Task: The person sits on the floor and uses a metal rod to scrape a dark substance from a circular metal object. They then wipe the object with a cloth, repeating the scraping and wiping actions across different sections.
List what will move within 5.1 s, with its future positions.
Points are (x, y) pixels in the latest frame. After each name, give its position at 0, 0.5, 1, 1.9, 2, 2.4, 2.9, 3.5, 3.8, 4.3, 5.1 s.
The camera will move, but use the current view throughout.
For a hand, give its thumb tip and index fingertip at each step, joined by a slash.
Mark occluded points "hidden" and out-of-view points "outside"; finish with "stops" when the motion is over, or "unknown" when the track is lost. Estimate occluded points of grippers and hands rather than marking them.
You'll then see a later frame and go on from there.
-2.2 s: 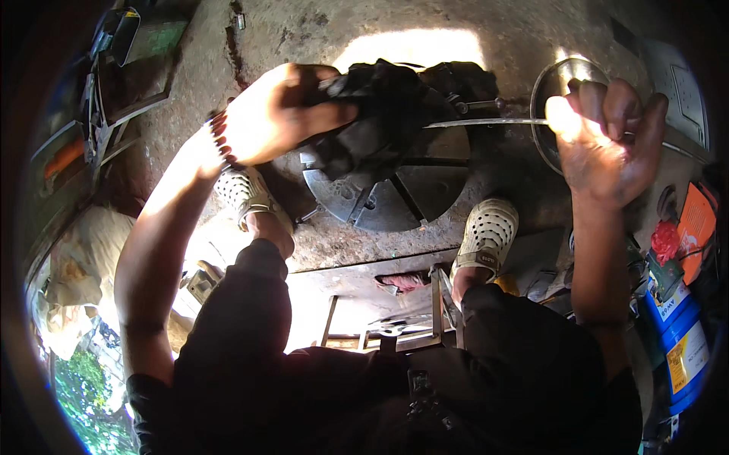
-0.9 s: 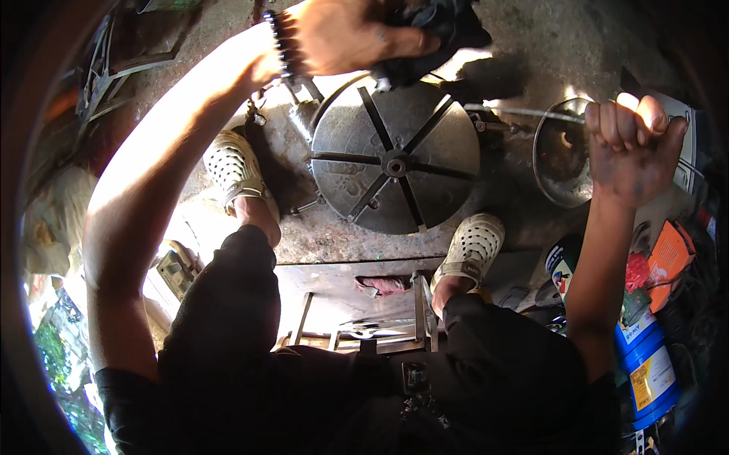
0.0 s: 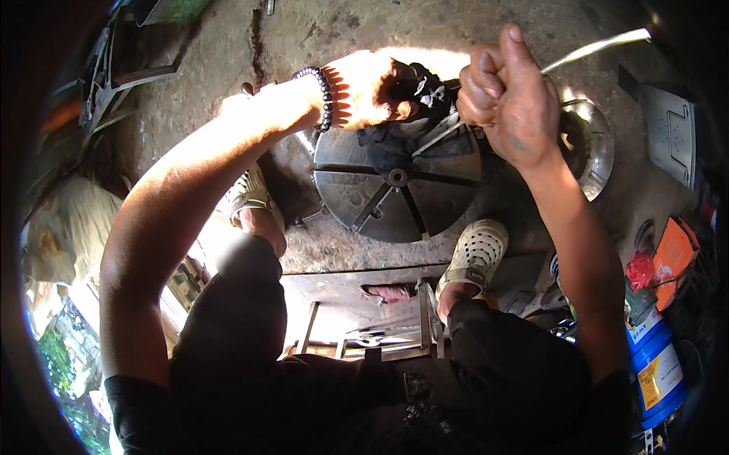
dark cloth rag: (412, 114) (423, 9) (419, 112) (429, 115) (437, 66) (416, 82) (421, 117) (425, 117) (441, 2) (417, 117) (430, 114)
thin metal rod: (524, 82) (596, 87) (552, 137) (544, 89) (580, 67) (588, 119) (544, 133) (536, 115) (590, 64) (562, 141) (548, 156)
left hand: (410, 107)/(401, 90) (428, 33)/(403, 38) (408, 118)/(407, 95) (420, 103)/(412, 84) (434, 82)/(428, 66) (421, 79)/(413, 71) (399, 104)/(396, 83) (411, 103)/(402, 75) (431, 36)/(414, 31) (403, 108)/(391, 103) (414, 105)/(392, 104)

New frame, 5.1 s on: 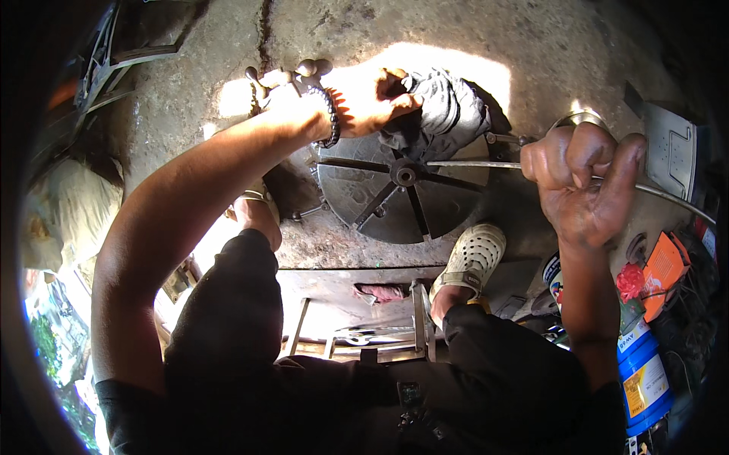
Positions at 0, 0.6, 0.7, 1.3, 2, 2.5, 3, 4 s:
dark cloth rag: (442, 114) (436, 111) (433, 110) (436, 36) (432, 109) (431, 115) (478, 16) (425, 114)
thin metal rod: (569, 171) (555, 129) (548, 113) (615, 90) (561, 127) (550, 194) (610, 133) (524, 74)
left hand: (427, 103)/(402, 100) (417, 117)/(396, 93) (425, 114)/(408, 86) (446, 53)/(424, 54) (411, 115)/(402, 84) (429, 118)/(419, 88) (476, 38)/(457, 35) (411, 125)/(400, 95)
right hand: (647, 141)/(586, 184) (588, 78)/(544, 133) (563, 53)/(528, 119) unknown

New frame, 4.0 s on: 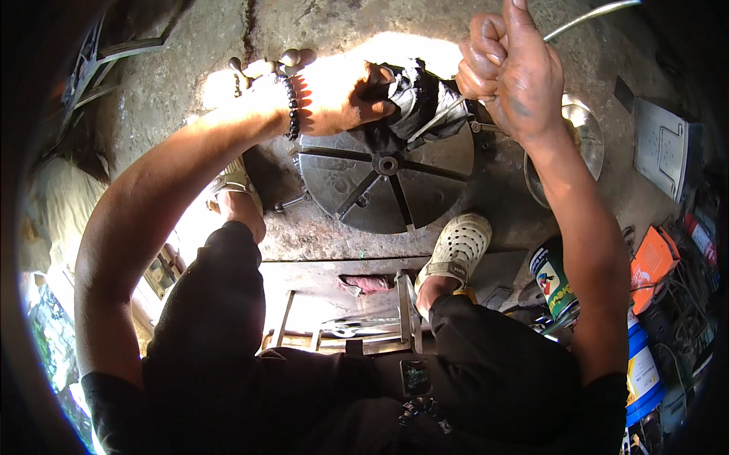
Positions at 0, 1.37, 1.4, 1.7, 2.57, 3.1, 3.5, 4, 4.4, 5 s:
dark cloth rag: (412, 102) (414, 115) (393, 117) (406, 108) (420, 104) (453, 55) (419, 43) (307, 55) (265, 71) (112, 208)
thin metal rod: (513, 63) (570, 152) (564, 152) (551, 155) (529, 93) (566, 67) (607, 135) (595, 166) (597, 204) (606, 260)
left hand: (397, 112)/(387, 84) (346, 132)/(365, 106) (329, 134)/(353, 108) (327, 125)/(360, 107) (375, 132)/(394, 110) (434, 39)/(435, 24) (364, 52)/(375, 38) (294, 36)/(313, 9) (214, 78)/(222, 56) (89, 242)/(82, 228)
right hand: (522, 1)/(498, 60) (653, 111)/(601, 163) (652, 111)/(598, 164) (647, 128)/(567, 169) (538, 38)/(503, 108) (591, 10)/(563, 64) (688, 141)/(646, 152) (675, 170)/(639, 187) (678, 225)/(639, 228) (636, 260)/(608, 245)

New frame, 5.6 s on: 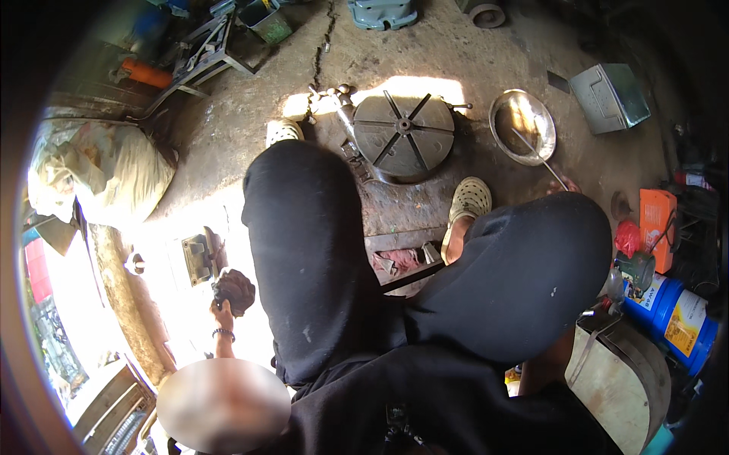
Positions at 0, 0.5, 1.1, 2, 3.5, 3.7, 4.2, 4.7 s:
dark cloth rag: (232, 291) (240, 253) (219, 256) (218, 241) (222, 55) (319, 43) (428, 91) (713, 259)
thin metal rod: (552, 173) (667, 269) (677, 205) (577, 236) (391, 195) (459, 181) hidden hidden
left hand: (225, 299)/(214, 299) (232, 263)/(225, 261) (200, 255)/(205, 252) (201, 237)/(204, 234) (177, 52)/(236, 22) (242, 31)/(293, 23) (390, 113)/(380, 113) (515, 12)/outside
right hand: (567, 182)/(556, 172) (676, 247)/(671, 223) (698, 259)/(681, 199) (588, 227)/(562, 192) (394, 179)/(389, 187) (458, 144)/(423, 143) (457, 95)/(441, 102) (716, 280)/(704, 274)

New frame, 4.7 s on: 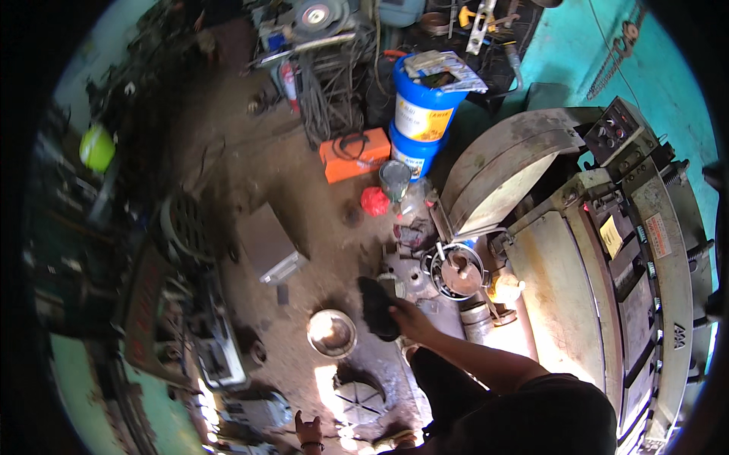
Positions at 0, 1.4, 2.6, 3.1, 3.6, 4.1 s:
dark cloth rag: (378, 309) (435, 323) (322, 433) (312, 430) (345, 414) (374, 432)
left hand: (320, 418)/(300, 410) (389, 91)/(390, 87) (439, 72)/(447, 64) (342, 201)/(353, 199) (356, 158)/(357, 159) (363, 201)/(360, 199)
right hand: (390, 308)/(389, 303) (448, 338)/(442, 348) (316, 441)/(311, 446) (296, 439)/(294, 445) (354, 420)/(362, 422) (375, 444)/(370, 445)

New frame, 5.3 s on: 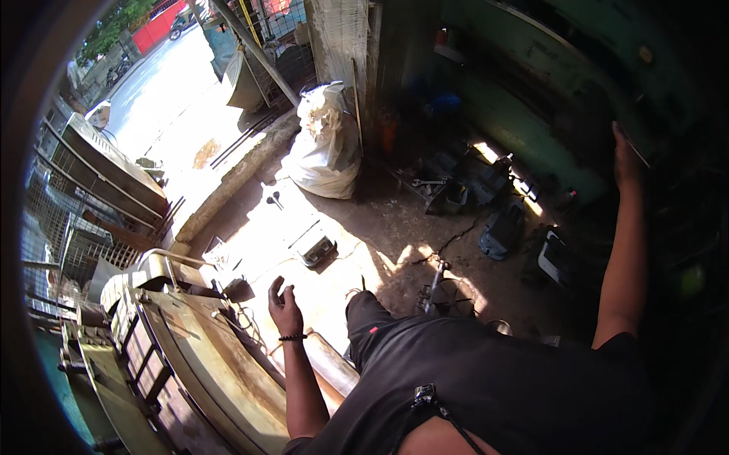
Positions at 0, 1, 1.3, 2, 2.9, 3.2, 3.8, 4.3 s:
dark cloth rag: (592, 142) (417, 265) (443, 255) (441, 275) (464, 276) (456, 273) (457, 278) (455, 281)
thin metal rod: (632, 147) (464, 311) (467, 303) (467, 334) (458, 328) (457, 326) (470, 343) (459, 331)
left hand: (287, 287)/(280, 278) (419, 272)/(417, 269) (441, 262)/(440, 257) (439, 281)/(440, 269) (464, 274)/(466, 265) (457, 274)/(461, 264) (458, 279)/(461, 269) (455, 282)/(460, 272)
right hand: (614, 123)/(610, 120) (465, 309)/(463, 308) (465, 300)/(466, 298) (465, 331)/(468, 329) (457, 330)/(458, 325) (455, 328)/(456, 323) (471, 343)/(471, 339) (457, 334)/(459, 328)

